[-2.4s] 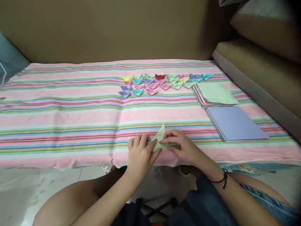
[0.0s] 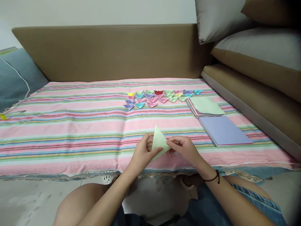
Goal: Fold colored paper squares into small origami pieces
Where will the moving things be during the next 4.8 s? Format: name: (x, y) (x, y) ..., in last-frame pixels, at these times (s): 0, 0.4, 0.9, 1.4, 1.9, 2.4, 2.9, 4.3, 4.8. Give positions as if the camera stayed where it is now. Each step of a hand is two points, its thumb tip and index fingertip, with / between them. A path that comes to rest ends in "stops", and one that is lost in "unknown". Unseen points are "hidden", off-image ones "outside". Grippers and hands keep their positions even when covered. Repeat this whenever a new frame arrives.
light green folded origami paper: (159, 142) (159, 142) (162, 144) (162, 142) (156, 144) (158, 143) (160, 140) (167, 135) (159, 132)
left hand: (164, 149)/(158, 136) (162, 144)/(159, 140) (161, 143)/(163, 139) (160, 143)/(161, 139) (158, 144)/(157, 143) (158, 144)/(156, 146) (156, 145)/(159, 135) (158, 138)/(157, 138) (162, 141)/(157, 136)
right hand: (167, 142)/(166, 145) (165, 142)/(166, 138) (168, 140)/(171, 139) (167, 140)/(169, 140) (163, 143)/(160, 139) (162, 143)/(158, 135) (163, 143)/(157, 135) (169, 134)/(164, 136) (164, 139)/(165, 139)

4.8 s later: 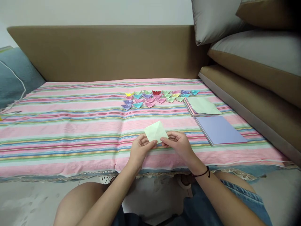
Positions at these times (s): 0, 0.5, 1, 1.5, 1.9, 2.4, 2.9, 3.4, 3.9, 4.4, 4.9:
light green folded origami paper: (156, 132) (156, 137) (156, 134) (156, 135) (156, 144) (162, 143) (160, 152) (159, 142) (157, 141) (158, 144) (159, 143)
left hand: (158, 141)/(154, 136) (154, 138)/(150, 136) (158, 142)/(151, 137) (157, 146)/(152, 137) (160, 150)/(158, 142) (164, 151)/(163, 156) (157, 142)/(160, 147) (154, 140)/(152, 139) (154, 151)/(154, 137) (155, 145)/(153, 141) (154, 140)/(149, 144)
right hand: (161, 138)/(161, 139) (159, 143)/(159, 141) (157, 143)/(158, 136) (162, 139)/(163, 136) (162, 138)/(163, 136) (164, 137)/(167, 133) (159, 143)/(161, 138) (163, 140)/(164, 137) (168, 149)/(161, 136) (167, 138)/(164, 139) (164, 138)/(167, 140)

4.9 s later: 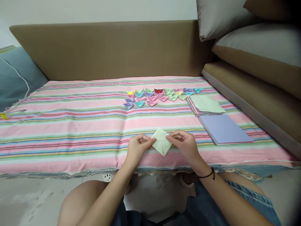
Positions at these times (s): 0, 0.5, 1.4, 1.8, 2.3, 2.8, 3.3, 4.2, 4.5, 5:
light green folded origami paper: (162, 142) (163, 143) (162, 151) (162, 151) (163, 160) (163, 141) (163, 141) (165, 141) (165, 141) (164, 146)
left hand: (157, 139)/(152, 142) (158, 139)/(154, 142) (158, 139)/(152, 141) (158, 140)/(157, 136) (164, 145)/(155, 132) (165, 140)/(155, 130) (164, 138)/(155, 132) (156, 135)/(157, 136) (153, 133)/(159, 135) (162, 142)/(154, 133)
right hand: (167, 137)/(169, 138) (168, 139)/(171, 140) (165, 141)/(171, 138) (165, 141)/(170, 137) (162, 148)/(164, 139) (168, 133)/(176, 129) (168, 133)/(176, 128) (169, 133)/(177, 127) (170, 134)/(178, 126) (166, 137)/(173, 127)

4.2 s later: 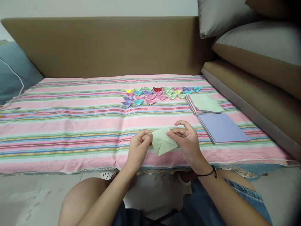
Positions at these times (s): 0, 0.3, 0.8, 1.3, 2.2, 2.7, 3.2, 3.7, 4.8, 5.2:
light green folded origami paper: (163, 141) (163, 141) (162, 145) (160, 142) (157, 139) (159, 142) (160, 137) (158, 137) (159, 134) (158, 134)
left hand: (154, 134)/(156, 135) (151, 132)/(157, 134) (160, 141)/(153, 132) (159, 140)/(147, 131) (155, 136)/(140, 128) (160, 141)/(147, 129) (150, 135)/(136, 126) (147, 134)/(147, 134) (150, 138)/(149, 136) (151, 135)/(147, 128)
right hand: (168, 132)/(176, 126) (168, 133)/(176, 125) (164, 137)/(172, 126) (160, 142)/(166, 124) (168, 135)/(166, 123) (162, 140)/(166, 128) (170, 134)/(176, 124) (171, 137)/(166, 134) (171, 135)/(169, 133) (169, 135)/(168, 128)

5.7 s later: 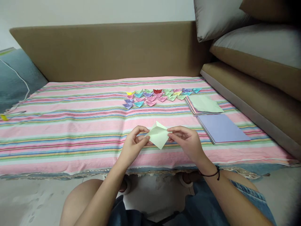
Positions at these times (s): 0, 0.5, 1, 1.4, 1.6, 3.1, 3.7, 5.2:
light green folded origami paper: (159, 135) (158, 135) (152, 136) (158, 142) (161, 145) (158, 149) stops
left hand: (152, 136)/(149, 133) (152, 134)/(152, 135) (158, 139)/(156, 135) (155, 138)/(146, 129) (156, 143)/(151, 133) (153, 145)/(151, 149) (153, 145)/(158, 139) (154, 146)/(158, 140)
right hand: (169, 135)/(168, 131) (168, 135)/(168, 134) (163, 136)/(161, 130) (164, 139)/(163, 135) (165, 140)/(165, 132) (162, 143)/(167, 147) (162, 142)/(161, 139) (166, 145)/(159, 140)

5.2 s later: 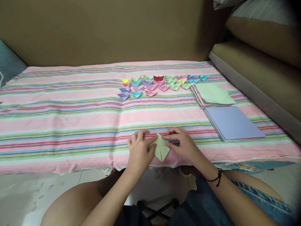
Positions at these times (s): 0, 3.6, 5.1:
left hand: (154, 144)/(158, 137) (143, 145)/(153, 140) (149, 145)/(154, 141)

